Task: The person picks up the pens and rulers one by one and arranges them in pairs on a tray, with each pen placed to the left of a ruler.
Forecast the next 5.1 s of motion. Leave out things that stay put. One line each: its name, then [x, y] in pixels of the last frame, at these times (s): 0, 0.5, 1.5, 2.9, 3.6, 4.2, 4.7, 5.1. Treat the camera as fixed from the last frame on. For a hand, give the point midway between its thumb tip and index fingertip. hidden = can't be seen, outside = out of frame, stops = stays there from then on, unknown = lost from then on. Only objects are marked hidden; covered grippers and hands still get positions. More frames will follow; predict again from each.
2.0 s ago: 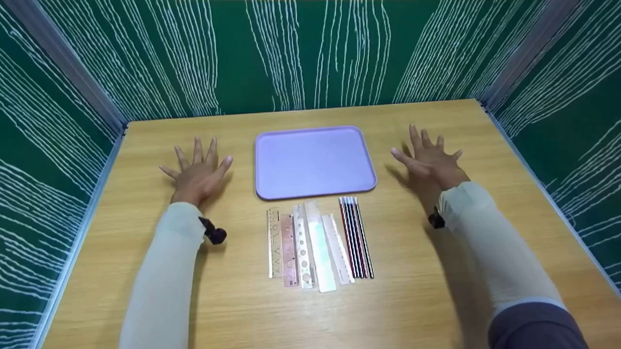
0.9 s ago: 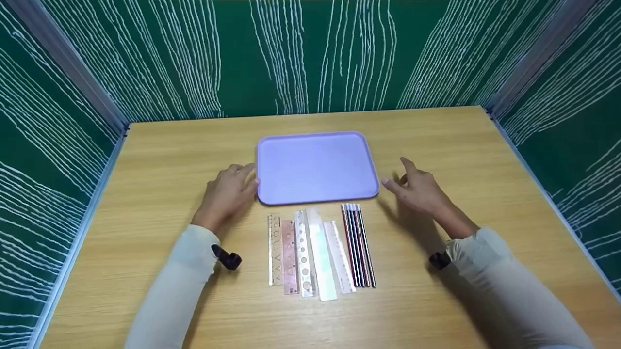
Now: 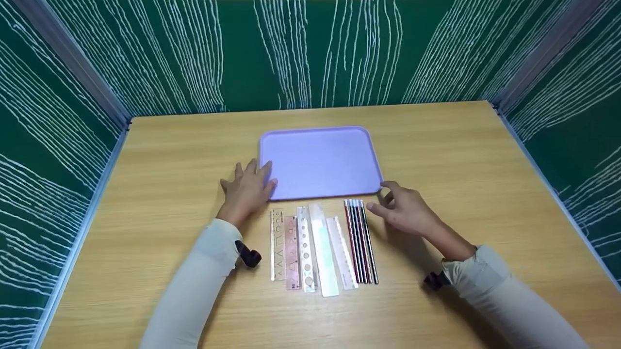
right hand: [386, 192] [382, 201] [379, 220] [384, 228] [386, 231] [387, 230] [386, 227] [385, 224]

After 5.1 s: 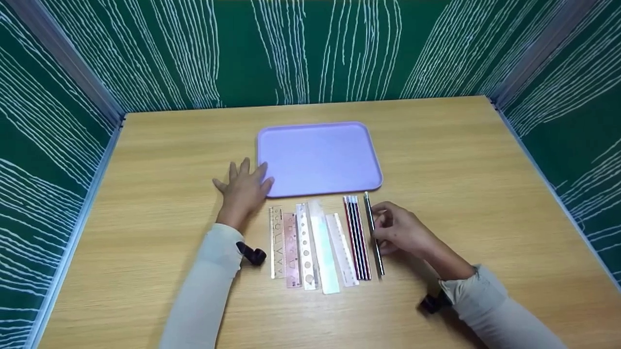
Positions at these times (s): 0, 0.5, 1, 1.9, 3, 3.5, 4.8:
dark striped pencil: [374, 234] [372, 229] [368, 225] [356, 214] [341, 205] [337, 202] [295, 191]
right hand: [385, 220] [383, 215] [379, 211] [367, 204] [352, 194] [347, 191] [303, 179]

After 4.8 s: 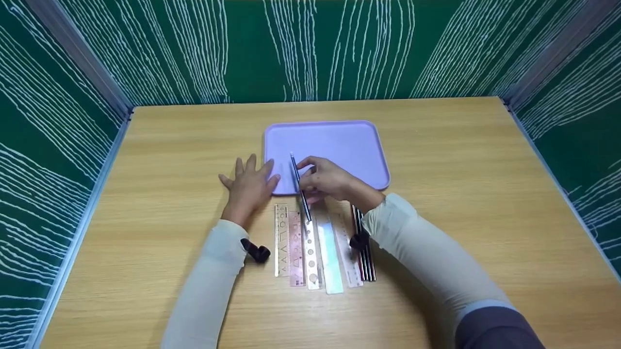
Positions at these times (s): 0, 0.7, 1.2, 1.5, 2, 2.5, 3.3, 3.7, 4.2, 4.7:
dark striped pencil: [301, 189] [298, 179] [294, 174] [291, 169] [288, 166] [284, 164] stops
right hand: [310, 177] [308, 168] [305, 162] [303, 158] [299, 156] [297, 154] [295, 155] [296, 154] [297, 156] [301, 158]

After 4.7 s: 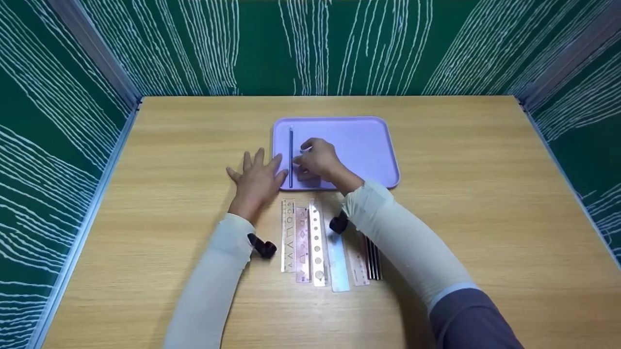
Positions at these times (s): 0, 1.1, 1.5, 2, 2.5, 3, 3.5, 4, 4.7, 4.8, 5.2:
right hand: [309, 154] [355, 165] [365, 172] [375, 182] [382, 192] [376, 203] [367, 209] [361, 209] [359, 214] [359, 215] [358, 222]

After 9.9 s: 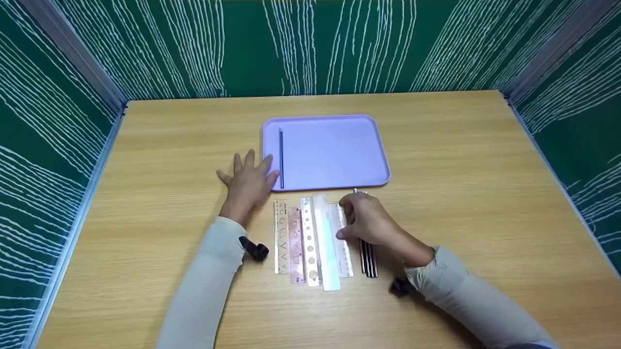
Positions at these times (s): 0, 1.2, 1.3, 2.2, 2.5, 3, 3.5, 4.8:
clear plastic ruler: [341, 240] [340, 238] [340, 238] [340, 237] [338, 236] [338, 231] [339, 227] [318, 188]
right hand: [352, 219] [343, 217] [343, 217] [343, 215] [343, 213] [345, 206] [348, 203] [331, 174]

